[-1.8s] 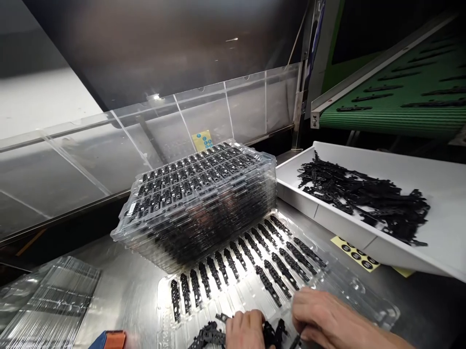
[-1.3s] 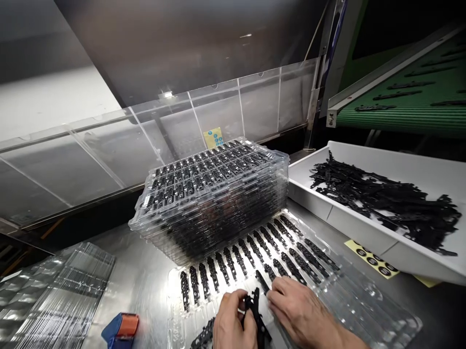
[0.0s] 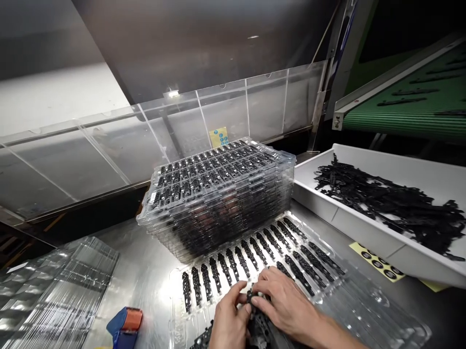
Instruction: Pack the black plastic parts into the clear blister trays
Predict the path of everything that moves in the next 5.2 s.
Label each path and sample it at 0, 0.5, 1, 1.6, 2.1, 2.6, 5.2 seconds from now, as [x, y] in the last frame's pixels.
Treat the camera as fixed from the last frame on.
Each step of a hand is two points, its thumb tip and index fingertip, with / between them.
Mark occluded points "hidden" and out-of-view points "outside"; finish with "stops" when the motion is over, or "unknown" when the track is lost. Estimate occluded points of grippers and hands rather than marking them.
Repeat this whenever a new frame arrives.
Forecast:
black plastic part: [255, 295] [270, 297] [378, 299] [367, 293] [373, 289] [374, 289] [370, 295]
black plastic part: [243, 299] [261, 307] [305, 300] [355, 293] [366, 298] [365, 297] [360, 301]
left hand: [251, 303]/[246, 283] [256, 313]/[254, 298] unknown
right hand: [259, 297]/[254, 298] [278, 286]/[279, 294] [392, 298]/[381, 297] [397, 311]/[378, 309] [390, 293]/[388, 300] [377, 285]/[368, 285] outside

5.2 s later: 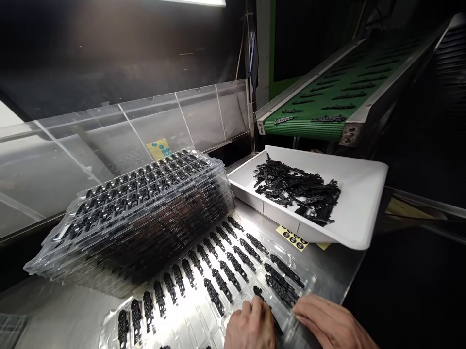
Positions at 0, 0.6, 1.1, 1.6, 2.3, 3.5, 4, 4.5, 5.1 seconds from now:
black plastic part: [265, 306] [270, 310] [267, 307] [260, 297] [257, 296] [263, 302] [270, 301] stops
black plastic part: hidden hidden [240, 313] [249, 323] hidden [257, 314] stops
black plastic part: hidden hidden hidden hidden hidden hidden outside [152, 338] [183, 287]
black plastic part: hidden hidden hidden hidden hidden hidden outside [166, 341] [192, 305]
right hand: [305, 313]/[299, 328] [290, 303]/[290, 314] [281, 321]/[278, 318] [273, 300]/[273, 309] [269, 296]/[271, 311] [269, 299]/[260, 296] outside [211, 330]/[198, 332] [211, 320]/[199, 315]

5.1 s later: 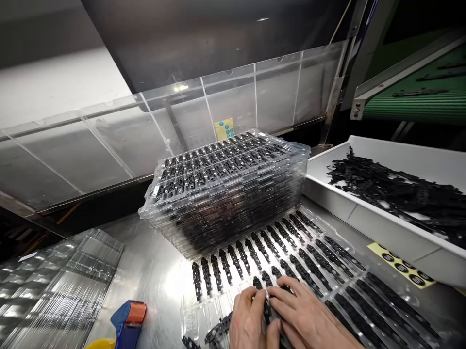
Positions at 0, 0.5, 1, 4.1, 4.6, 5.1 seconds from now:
black plastic part: [277, 276] [260, 299] stops
black plastic part: [260, 291] [258, 308] stops
left hand: [268, 321]/[265, 294] [245, 316]/[255, 297] [223, 319]/[230, 312] [216, 280]/[223, 281] [226, 348]/[225, 331] outside/[204, 325]
right hand: [286, 317]/[271, 306] [293, 317]/[284, 317] [292, 336]/[277, 314] unknown

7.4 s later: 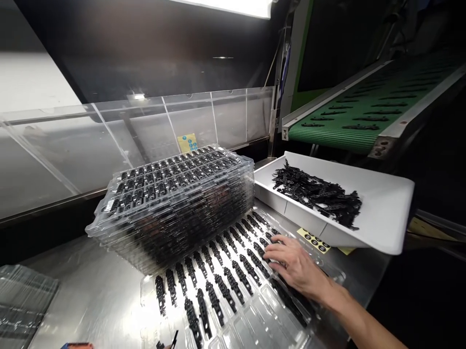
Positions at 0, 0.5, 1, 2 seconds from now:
black plastic part: hidden outside [179, 339] outside
right hand: [270, 261]/[262, 256] outside/[205, 337] [185, 336]/outside [186, 339]/outside

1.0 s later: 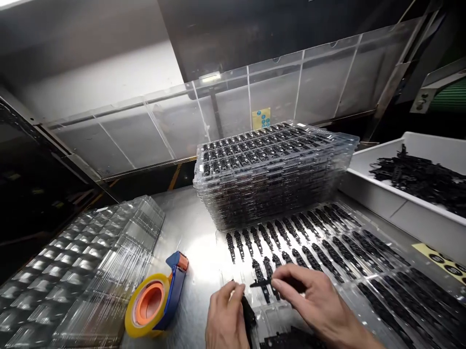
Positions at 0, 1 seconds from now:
black plastic part: [265, 283] [242, 307]
left hand: [244, 306]/[249, 292] [232, 305]/[231, 299]
right hand: [273, 284]/[272, 295] [261, 287]/[253, 291]

